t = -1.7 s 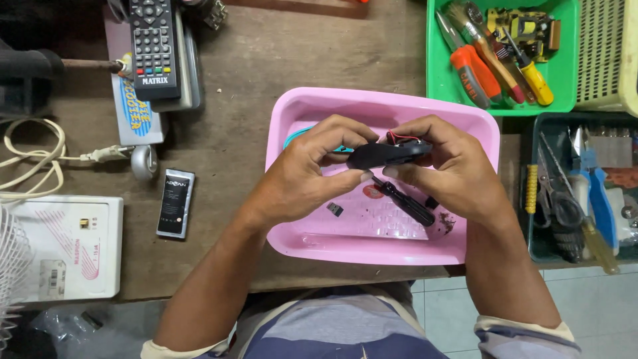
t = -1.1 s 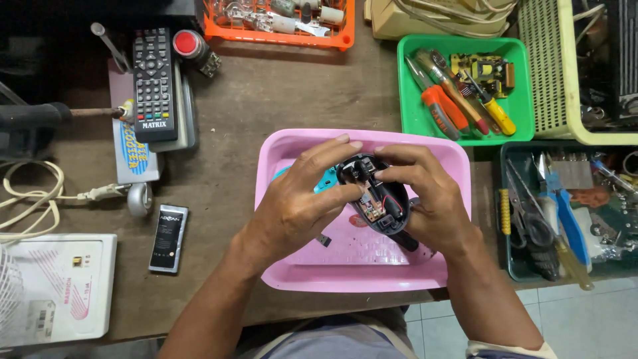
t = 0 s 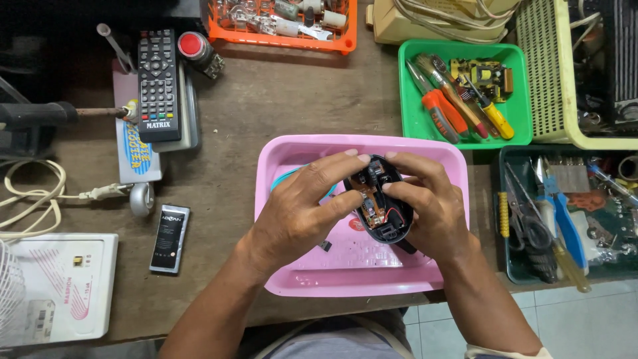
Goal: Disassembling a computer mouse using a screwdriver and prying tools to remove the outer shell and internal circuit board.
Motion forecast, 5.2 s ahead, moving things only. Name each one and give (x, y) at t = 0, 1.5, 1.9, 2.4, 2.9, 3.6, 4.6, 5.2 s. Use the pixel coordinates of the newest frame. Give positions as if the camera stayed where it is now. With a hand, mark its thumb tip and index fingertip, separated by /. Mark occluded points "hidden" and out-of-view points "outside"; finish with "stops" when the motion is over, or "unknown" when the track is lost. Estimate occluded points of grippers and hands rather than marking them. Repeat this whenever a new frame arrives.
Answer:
black mouse base with circuit board: (379, 199) (376, 198) (377, 198) (374, 192) (324, 163) (292, 144) (310, 155) (318, 161)
red and clear tester screwdriver: hidden hidden hidden hidden (370, 194) (376, 198) (393, 203) (392, 176)
black-handled screwdriver: (404, 244) (404, 244) (404, 244) (404, 244) (404, 244) (379, 214) (394, 236) (394, 236)
left hand: (348, 187)/(356, 196) (350, 189)/(355, 192) (350, 188)/(356, 189) (350, 187)/(353, 157) (318, 168)/(312, 137) (284, 148)/(276, 116) (303, 162)/(298, 127) (310, 168)/(307, 130)
right hand: (375, 203)/(388, 187) (375, 199)/(383, 184) (376, 197)/(384, 184) (369, 199)/(382, 180) (374, 185)/(381, 171) (379, 218)/(388, 215) (441, 209)/(443, 208) (420, 189)/(422, 181)

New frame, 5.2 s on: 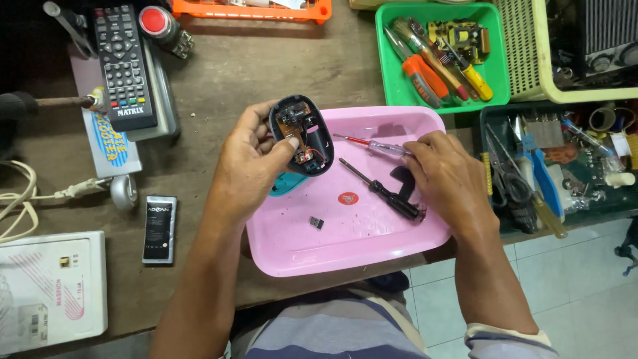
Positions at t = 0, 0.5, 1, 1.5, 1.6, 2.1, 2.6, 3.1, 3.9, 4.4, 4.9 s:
black mouse base with circuit board: (302, 136) (302, 138) (327, 156) (331, 159) (331, 160) (328, 159) (325, 156) (325, 157) (325, 157) (326, 158) (338, 169)
left hand: (295, 142)/(288, 104) (297, 143)/(290, 107) (317, 159)/(317, 123) (321, 166)/(324, 126) (321, 166)/(324, 127) (316, 167)/(320, 129) (317, 162)/(318, 131) (317, 161)/(318, 128) (314, 150)/(321, 129) (306, 144)/(323, 127) (327, 162)/(332, 130)
right hand: (405, 156)/(407, 148) (401, 160)/(399, 151) (348, 153)/(336, 116) (352, 160)/(336, 123) (351, 161)/(335, 123) (349, 158)/(337, 121) (341, 203)/(333, 138) (340, 200)/(335, 142) (339, 199)/(333, 141) (341, 206)/(337, 141) (345, 164)/(345, 135)

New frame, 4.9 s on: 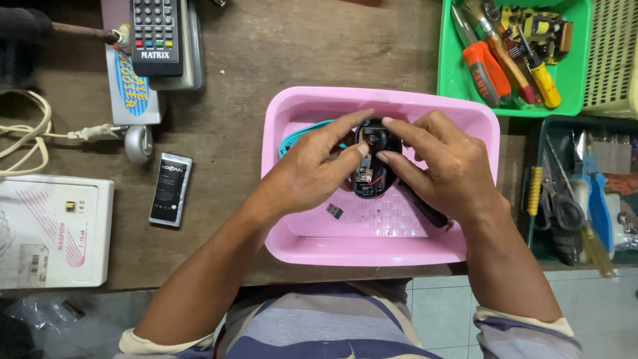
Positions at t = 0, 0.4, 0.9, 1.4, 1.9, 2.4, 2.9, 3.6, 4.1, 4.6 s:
black mouse base with circuit board: (374, 158) (377, 158) (379, 163) (378, 173) stops
left hand: (364, 146)/(375, 111) (366, 147)/(378, 113) (366, 150)/(385, 129) (364, 173)/(376, 148) (363, 175)/(374, 155) (365, 174)/(374, 159) (364, 175)/(375, 157) (368, 165)/(373, 128) (370, 158)/(379, 149) (371, 155)/(375, 151)
right hand: (382, 152)/(389, 120) (385, 153)/(389, 125) (394, 150)/(392, 112) (383, 175)/(379, 135) (383, 174)/(381, 141) (397, 150)/(385, 145) (381, 174)/(383, 147) (400, 161)/(377, 128) (401, 156)/(379, 129) (401, 153)/(380, 130)

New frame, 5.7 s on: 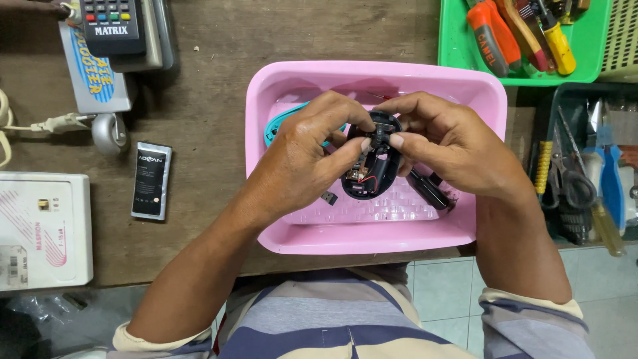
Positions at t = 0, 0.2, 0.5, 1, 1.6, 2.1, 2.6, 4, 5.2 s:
left hand: (365, 140)/(371, 133) (367, 140)/(373, 135) (365, 140)/(372, 133) (364, 138)/(371, 130) (374, 148)/(384, 123) (372, 149)/(383, 123) (358, 143)/(358, 124) (359, 139)/(369, 127) (360, 143)/(366, 135)
right hand: (394, 138)/(376, 112) (393, 140)/(376, 114) (393, 139)/(375, 112) (395, 137)/(377, 110) (394, 136)/(377, 112) (394, 134)/(376, 112) (392, 125)/(390, 99) (374, 145)/(375, 116) (374, 147)/(377, 121)

